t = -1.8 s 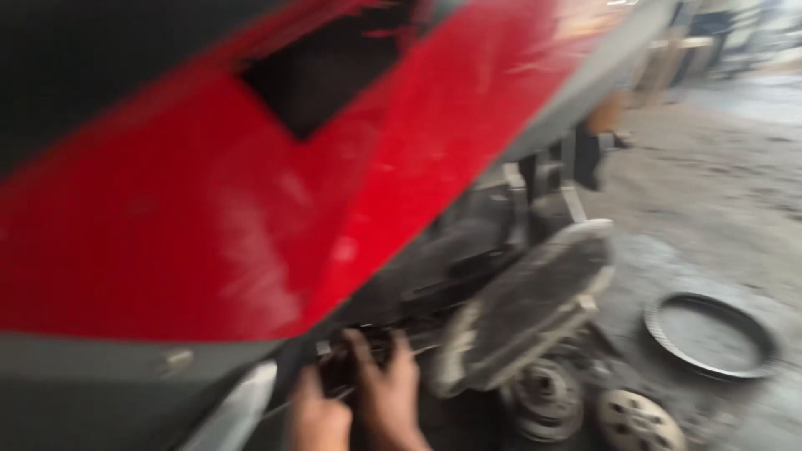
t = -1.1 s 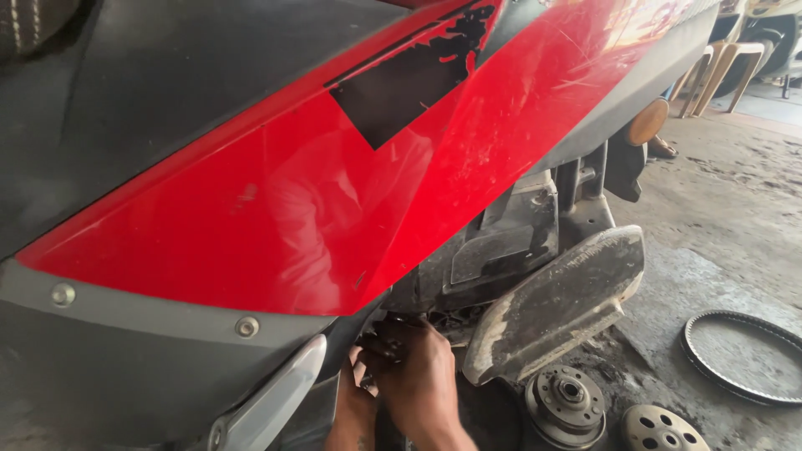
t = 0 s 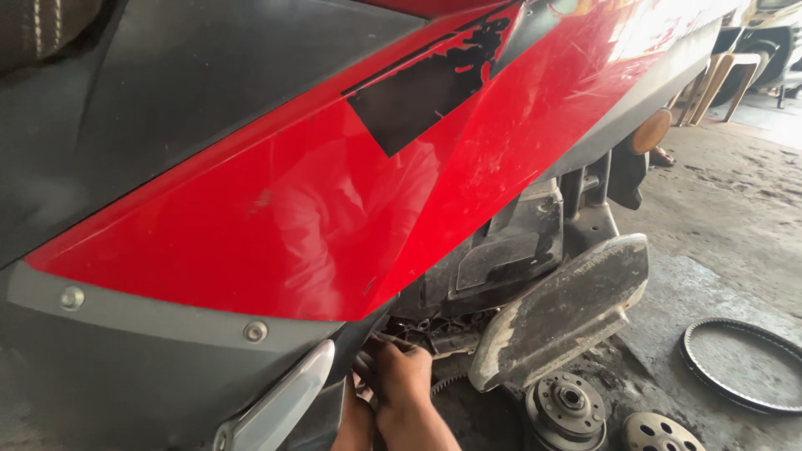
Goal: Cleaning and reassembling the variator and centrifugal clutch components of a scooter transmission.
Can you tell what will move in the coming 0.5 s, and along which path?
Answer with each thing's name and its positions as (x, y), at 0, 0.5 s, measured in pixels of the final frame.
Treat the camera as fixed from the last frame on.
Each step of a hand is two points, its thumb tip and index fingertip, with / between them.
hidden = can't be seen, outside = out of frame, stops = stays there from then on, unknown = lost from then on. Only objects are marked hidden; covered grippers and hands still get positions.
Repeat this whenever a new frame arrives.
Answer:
left hand: (336, 409)/(347, 394) (349, 426)/(363, 409)

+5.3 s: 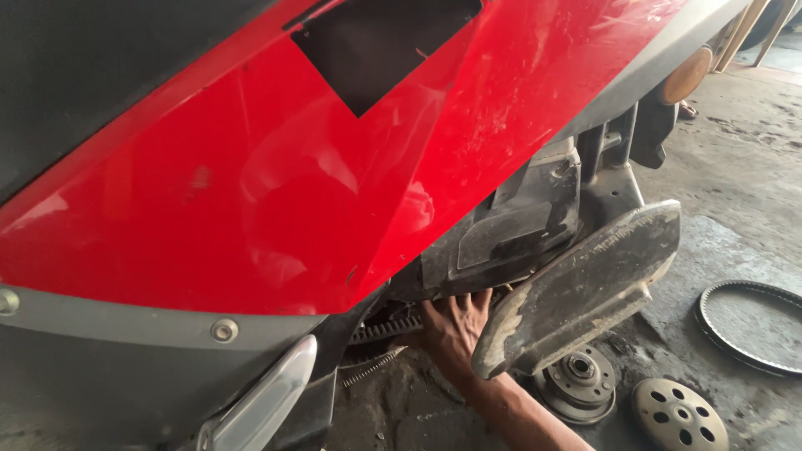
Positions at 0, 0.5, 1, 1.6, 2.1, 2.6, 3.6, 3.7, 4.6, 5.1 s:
finned variator drive face: hidden hidden outside outside outside outside outside outside (396, 325) (391, 313)
toothed drive belt: (386, 328) (398, 331) (418, 324) stops
right hand: (395, 342)/(409, 276) (405, 350)/(429, 288) (481, 346)/(489, 316) outside/(514, 442) outside unknown

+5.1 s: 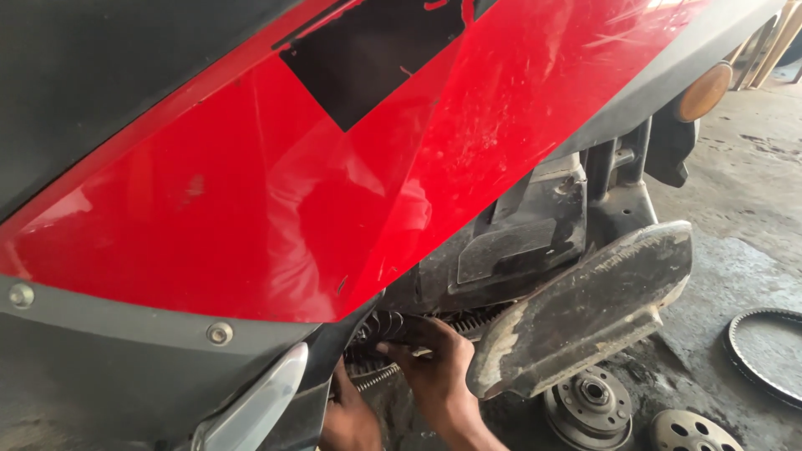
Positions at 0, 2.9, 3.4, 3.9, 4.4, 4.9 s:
finned variator drive face: (380, 336) (383, 346) (364, 348) stops
dark starter ratchet washer: hidden hidden hidden hidden outside (391, 378)
right hand: (382, 345)/(392, 324) (365, 381)/(361, 368) (361, 422)/(367, 420) outside outside/(378, 434) (365, 394)/(383, 361)

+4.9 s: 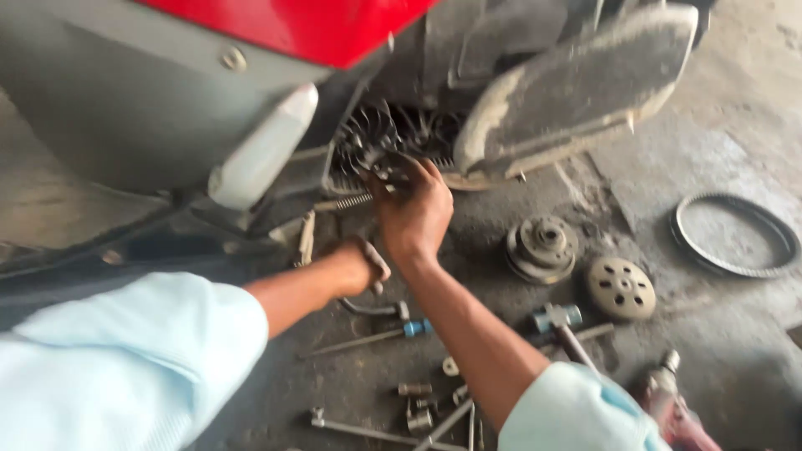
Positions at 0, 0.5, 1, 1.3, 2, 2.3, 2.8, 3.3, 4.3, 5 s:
dark starter ratchet washer: (393, 173) (385, 159) (374, 154) (370, 156) (373, 161) (372, 164) (363, 159) (363, 159) (367, 148) (355, 159)
left hand: (378, 252)/(379, 259) (388, 287)/(373, 278) (384, 288)/(377, 281) (371, 289)/(366, 276) (354, 154)/(361, 163) (342, 160)/(360, 167) (350, 217)/(369, 222) (337, 202)/(361, 207) (341, 147)/(343, 153) (360, 150)/(370, 183)
right hand: (371, 178)/(390, 153) (361, 160)/(377, 147) (352, 151)/(369, 139) (351, 157)/(369, 130) (364, 156)/(372, 138) (357, 148)/(374, 144) (387, 206)/(389, 190) (356, 236)/(360, 232) (372, 145)/(384, 148) (498, 303)/(499, 290)

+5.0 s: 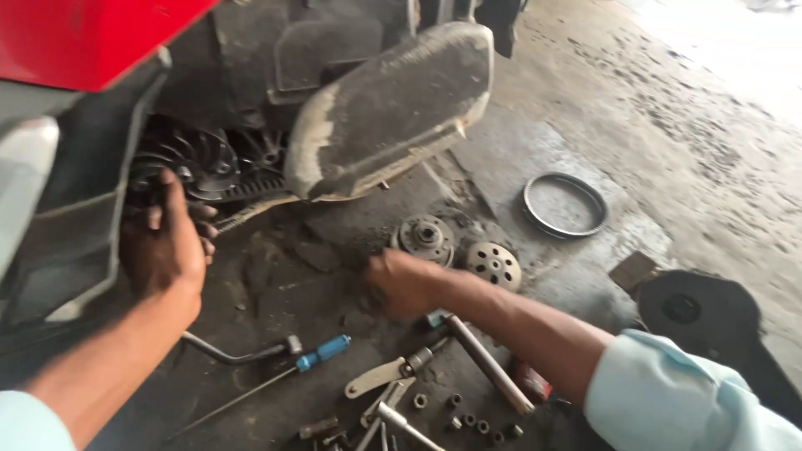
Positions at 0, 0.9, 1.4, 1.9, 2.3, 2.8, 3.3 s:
dark starter ratchet washer: (153, 190) (176, 183) (176, 183) hidden hidden hidden hidden
small steel nut: hidden (283, 278) (236, 237) (206, 195) (209, 191) (204, 191) (209, 196)
left hand: (167, 176)/(194, 213) (238, 224)/(255, 243) (221, 233)/(213, 241) (209, 275)/(227, 288) (224, 294)/(222, 299) (239, 300)/(236, 295) (236, 291)/(246, 301)
right hand: (370, 312)/(370, 298) (293, 292)/(288, 270) (236, 250)/(233, 222) (192, 201)/(200, 181) (196, 185)/(213, 176) (191, 189)/(207, 190) (230, 187)/(234, 219)

